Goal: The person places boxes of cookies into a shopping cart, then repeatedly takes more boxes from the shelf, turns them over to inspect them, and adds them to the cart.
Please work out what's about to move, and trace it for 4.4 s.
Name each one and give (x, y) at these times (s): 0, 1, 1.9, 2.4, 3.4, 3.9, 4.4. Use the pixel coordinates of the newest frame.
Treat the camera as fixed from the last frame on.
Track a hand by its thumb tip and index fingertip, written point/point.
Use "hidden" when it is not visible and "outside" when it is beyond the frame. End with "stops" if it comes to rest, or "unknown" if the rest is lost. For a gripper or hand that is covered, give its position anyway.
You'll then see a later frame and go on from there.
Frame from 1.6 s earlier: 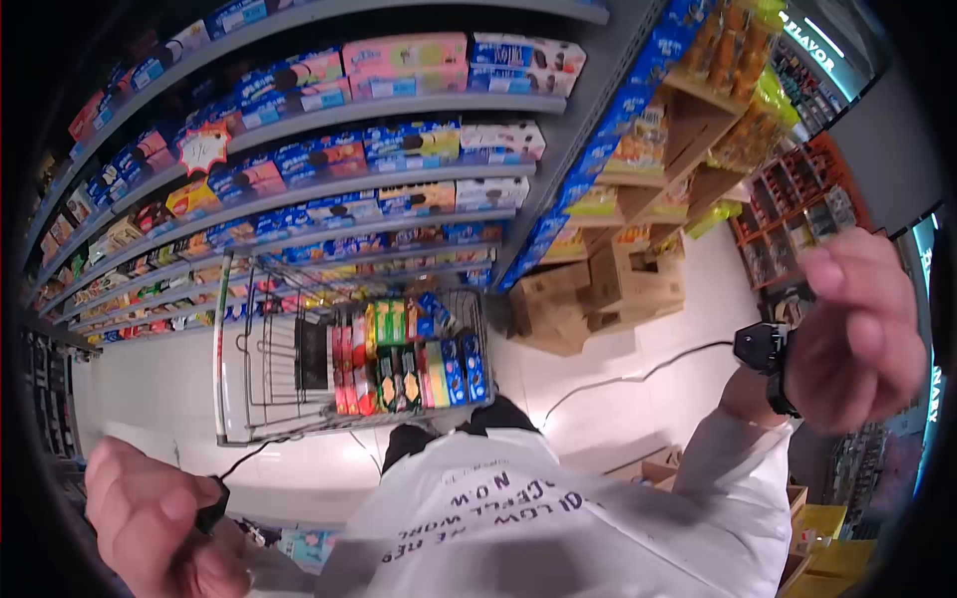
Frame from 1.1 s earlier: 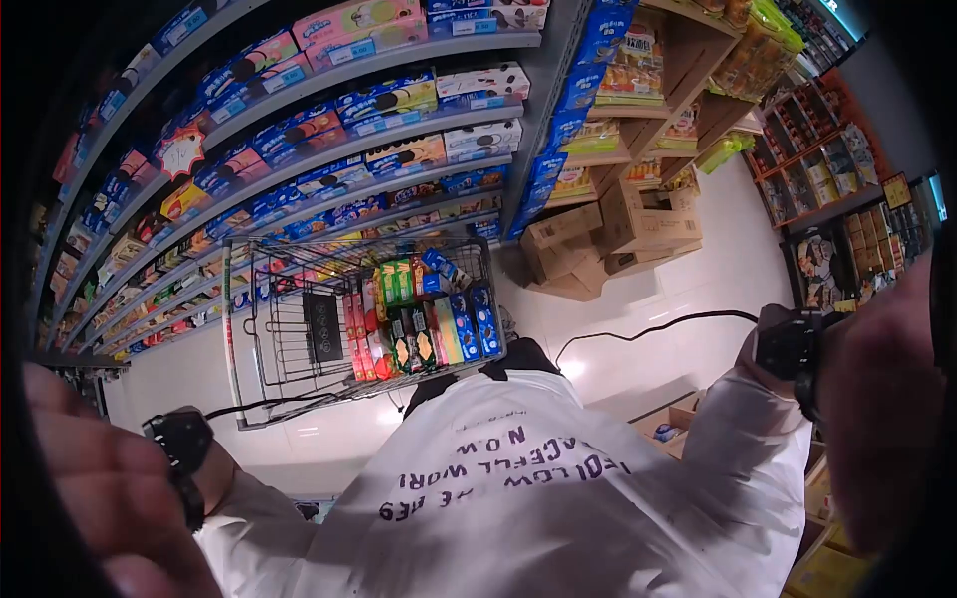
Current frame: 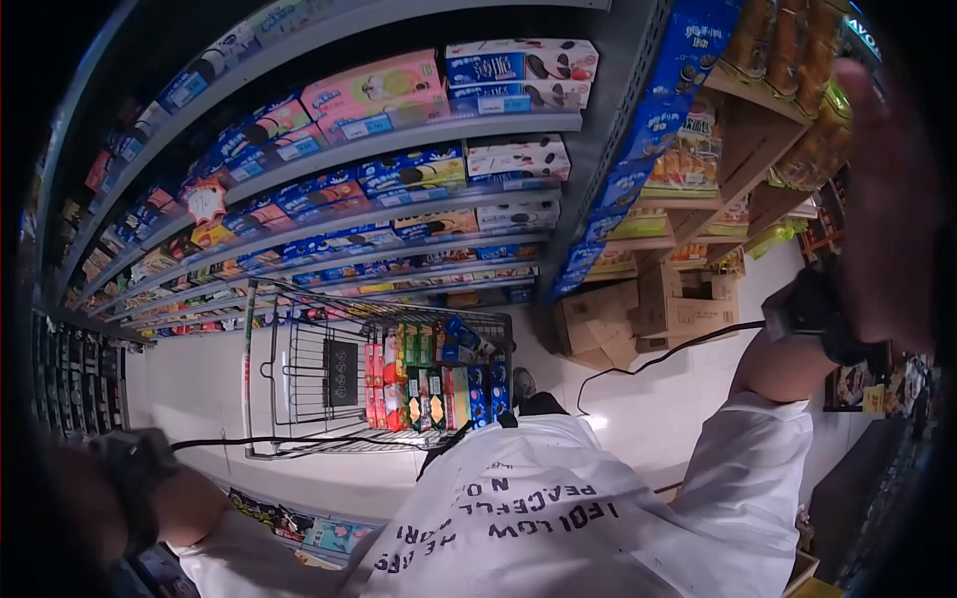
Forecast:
white and blue Oreo box: (520, 63) (510, 128) (339, 447) (315, 467) (351, 437) (335, 438) (315, 450)

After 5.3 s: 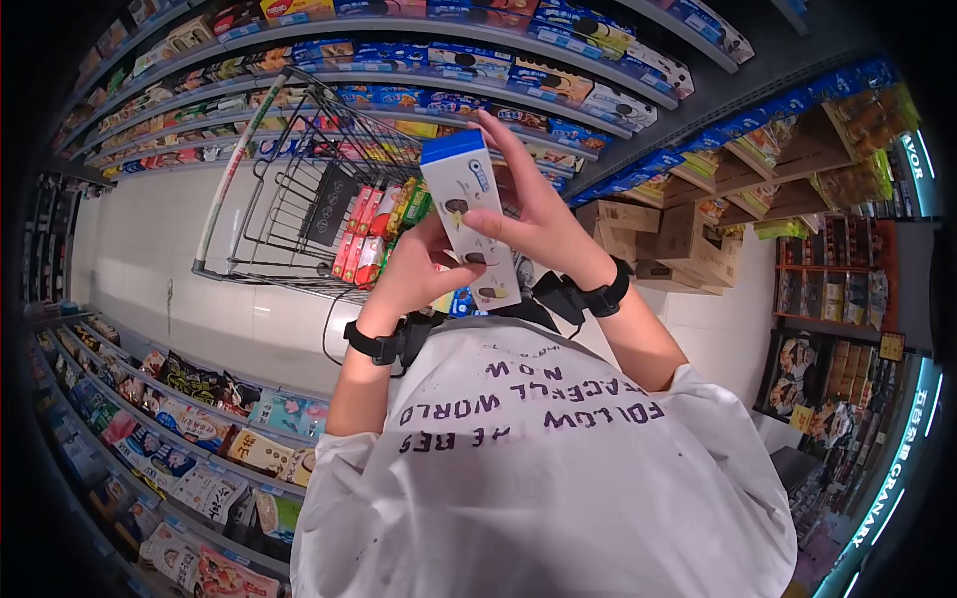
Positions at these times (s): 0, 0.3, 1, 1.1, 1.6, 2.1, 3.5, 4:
white and blue Oreo box: (471, 221) (432, 211) (434, 225) (439, 232) (449, 240) (459, 256) (533, 221) (528, 219)
left hand: (482, 272)/(475, 223) (430, 235)/(423, 210) (362, 239)/(370, 224) (363, 237)/(370, 221) (362, 234)/(377, 220) (370, 239)/(404, 265) (478, 180)/(464, 180) (492, 210)/(473, 194)
right hand: (466, 220)/(483, 121) (490, 263)/(487, 203) (517, 264)/(522, 215) (518, 256)/(523, 225) (532, 224)/(515, 230) (535, 227)/(523, 244) (537, 230)/(538, 205) (533, 231)/(538, 211)

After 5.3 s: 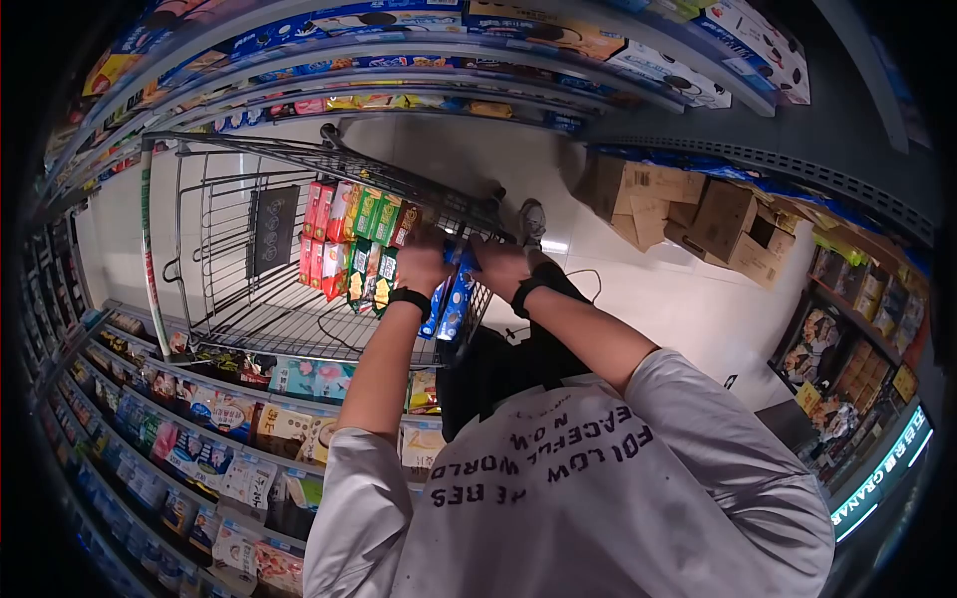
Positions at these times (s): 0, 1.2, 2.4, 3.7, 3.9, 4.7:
white and blue Oreo box: (465, 265) (472, 268) (459, 287) (459, 291) (462, 286) (439, 256)
left hand: (450, 264)/(440, 233) (441, 283)/(437, 250) (441, 286)/(435, 256) (431, 274)/(438, 260) (429, 277)/(440, 264) (423, 280)/(425, 265)
right hand: (472, 269)/(472, 238) (484, 277)/(479, 254) (459, 302)/(463, 273) (458, 307)/(458, 272) (462, 302)/(462, 267) (433, 268)/(442, 237)

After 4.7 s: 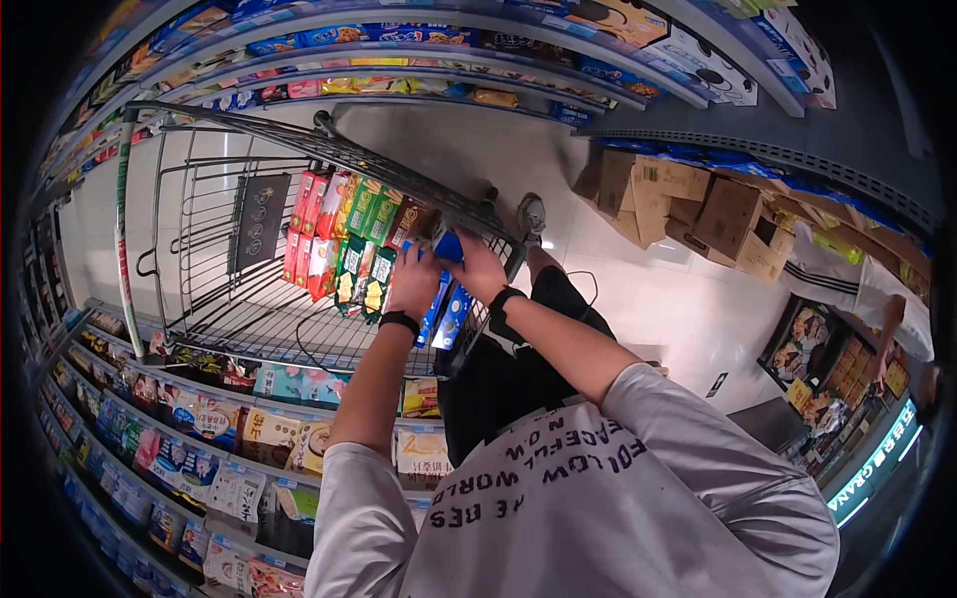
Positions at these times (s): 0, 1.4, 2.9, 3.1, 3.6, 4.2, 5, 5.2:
white and blue Oreo box: (447, 248) (446, 186) (446, 186) hidden hidden hidden hidden hidden
pink Oreo box: hidden hidden hidden (674, 231) (513, 421) (323, 465) (395, 520) (601, 472)
small blue cookie box: (414, 248) (423, 178) (423, 178) hidden hidden hidden hidden hidden
left hand: (432, 274)/(434, 258) (192, 363)/(180, 347) unknown
right hand: (446, 260)/(457, 226) (475, 317)/(470, 298) unknown

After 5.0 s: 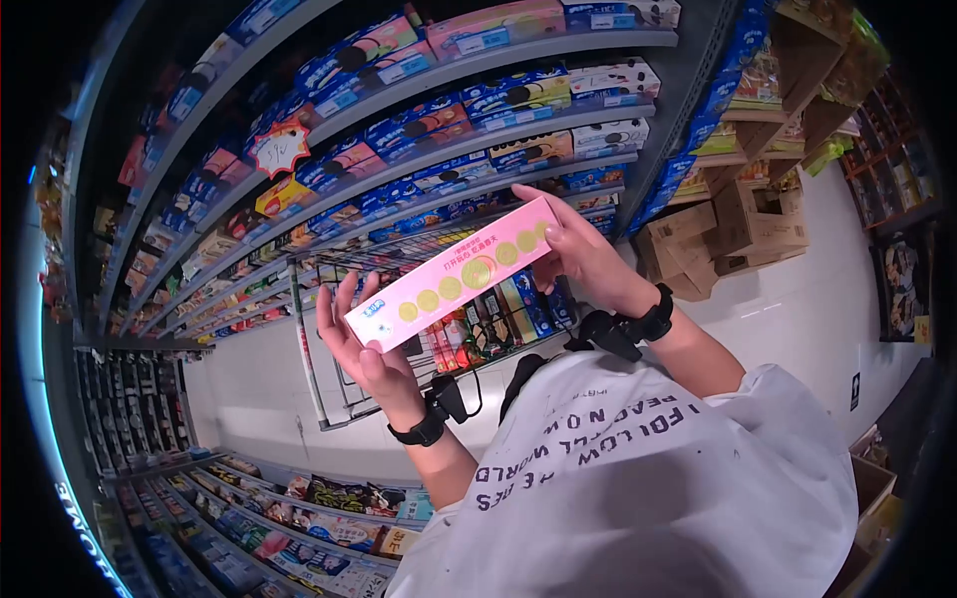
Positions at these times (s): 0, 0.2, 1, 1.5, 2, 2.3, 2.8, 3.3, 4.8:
pink Oreo box: (453, 275) (490, 227) (510, 178) (538, 163) (565, 165) (582, 187) (515, 192) (500, 213) (414, 369)
left hand: (369, 350)/(326, 285) (415, 288)/(379, 248) (503, 211)/(419, 194) (520, 191)/(452, 171) (565, 203)/(498, 155) (613, 207)/(566, 176) (566, 183)/(556, 179) (462, 213)/(462, 199) (317, 393)/(332, 368)
right hand: (548, 221)/(521, 192) (605, 180)/(584, 154) (618, 112)/(585, 95) (649, 125)/(621, 91) (671, 134)/(645, 97) (656, 116)/(628, 109) (622, 200)/(581, 186) (606, 190)/(576, 170) (455, 347)/(465, 365)

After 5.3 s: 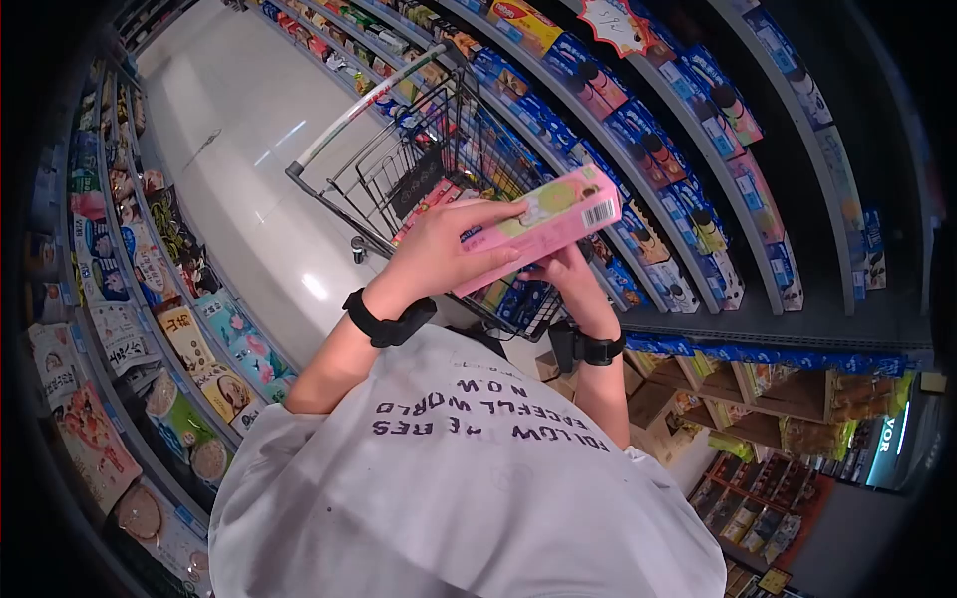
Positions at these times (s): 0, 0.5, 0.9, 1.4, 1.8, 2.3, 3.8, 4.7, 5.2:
pink Oreo box: (534, 229) (540, 215) (537, 224) (522, 210) (519, 215) (520, 235) (656, 300) (544, 252) (564, 224)
left hand: (511, 261)/(520, 208) (455, 220)/(462, 200) (458, 203)/(471, 201) (439, 184)/(458, 182) (464, 218)/(454, 159) (466, 243)/(467, 185) (621, 307)/(634, 273) (532, 252)/(520, 257) (544, 220)/(541, 198)
right hand: (555, 261)/(534, 225) (605, 225)/(594, 204) (599, 235)/(592, 220) (574, 246)/(593, 201) (588, 246)/(613, 196) (570, 276)/(595, 234) (673, 320)/(684, 290) (604, 287)/(592, 281) (554, 252)/(549, 243)

